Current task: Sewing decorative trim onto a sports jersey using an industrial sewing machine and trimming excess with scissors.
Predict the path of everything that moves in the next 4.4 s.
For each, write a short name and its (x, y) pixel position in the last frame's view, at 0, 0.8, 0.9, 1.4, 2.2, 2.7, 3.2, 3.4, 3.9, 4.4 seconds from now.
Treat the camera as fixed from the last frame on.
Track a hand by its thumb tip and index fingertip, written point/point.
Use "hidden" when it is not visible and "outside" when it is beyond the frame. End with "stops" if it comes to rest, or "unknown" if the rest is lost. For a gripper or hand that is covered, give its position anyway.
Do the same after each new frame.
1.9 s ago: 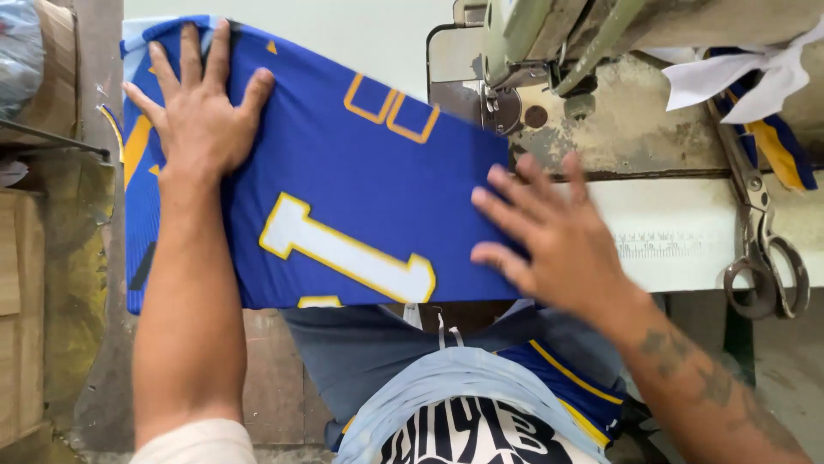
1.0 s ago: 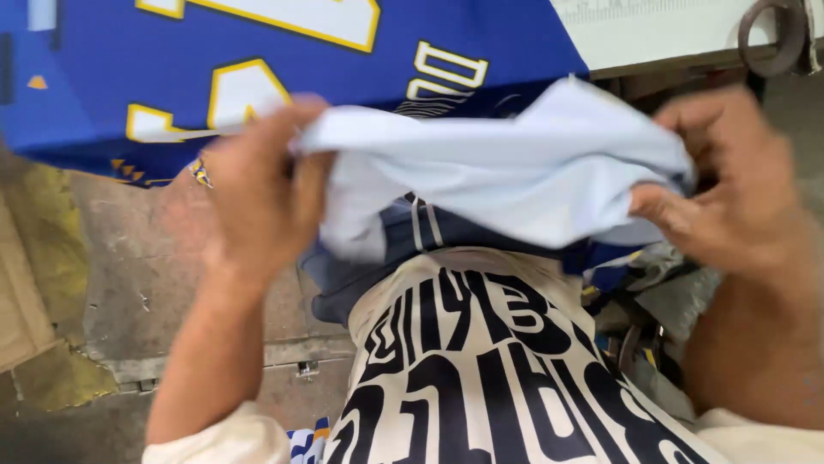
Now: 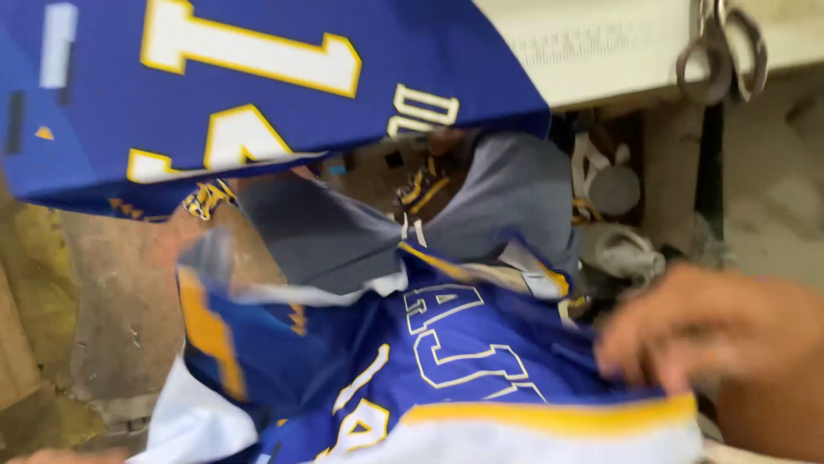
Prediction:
jersey panel with pale blue reverse: (425, 367) (406, 253) stops
black fabric trim strip: hidden (532, 186) (546, 143) (453, 118) (417, 103) (419, 115) (407, 70) (407, 69) (401, 17) (413, 16)
right hand: (644, 348)/(604, 352) (684, 195)/(662, 176) (719, 116)/(710, 104) (474, 109)/(453, 40) (384, 128)/(429, 61) (433, 114)/(441, 88) (416, 135)/(439, 51) (415, 144)/(455, 30) (419, 51)/(401, 42) (421, 75)/(403, 55)

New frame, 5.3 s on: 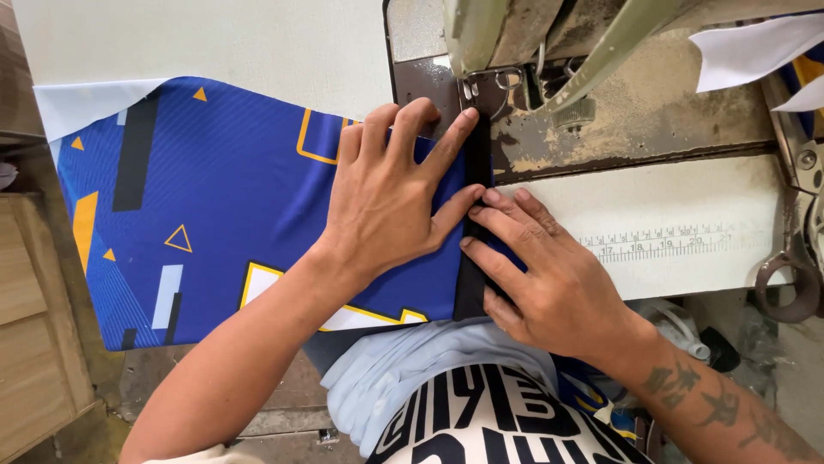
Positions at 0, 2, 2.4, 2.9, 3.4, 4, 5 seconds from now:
blue jersey panel with large number 14: (270, 206) (258, 205) (288, 205) (264, 247) (258, 220) (259, 186) (230, 246)
black fabric trim strip: (476, 213) (468, 217) (503, 238) (481, 238) (484, 219) (490, 205) (467, 217)
left hand: (476, 181)/(470, 111) (462, 116)/(430, 41) (245, 95)/(204, 66) (478, 261)/(483, 258) (444, 181)/(452, 152) (448, 170)/(463, 129) (475, 271)/(476, 266)
right hand: (483, 278)/(464, 240) (526, 69)/(563, 38) (499, 272)/(526, 245) (530, 201)/(536, 179) (499, 197)/(476, 184) (463, 203)/(473, 177) (524, 216)/(516, 184)

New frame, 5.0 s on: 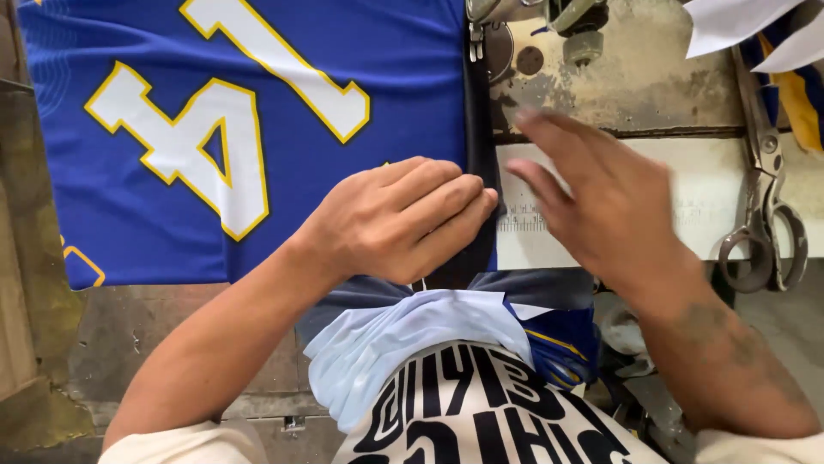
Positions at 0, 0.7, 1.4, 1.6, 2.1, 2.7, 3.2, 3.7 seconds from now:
blue jersey panel with large number 14: (257, 129) (260, 130) (255, 88) (249, 111) (231, 227) (253, 161) (257, 141) hidden
black fabric trim strip: (480, 148) (484, 168) (479, 156) (519, 184) (475, 215) (483, 183) (477, 165) (682, 183)
left hand: (483, 201)/(483, 198) (470, 203)/(469, 121) (453, 150)/(467, 68) (452, 142)/(464, 45) (479, 217)/(471, 220) (456, 176)/(467, 113) (451, 169)/(462, 112) unknown
right hand: (524, 173)/(522, 135) (496, 182)/(474, 162) (457, 164)/(470, 110) (497, 214)/(511, 125) (549, 144)/(551, 105) (499, 159)/(475, 150) (491, 162)/(468, 144) (628, 355)/(589, 290)

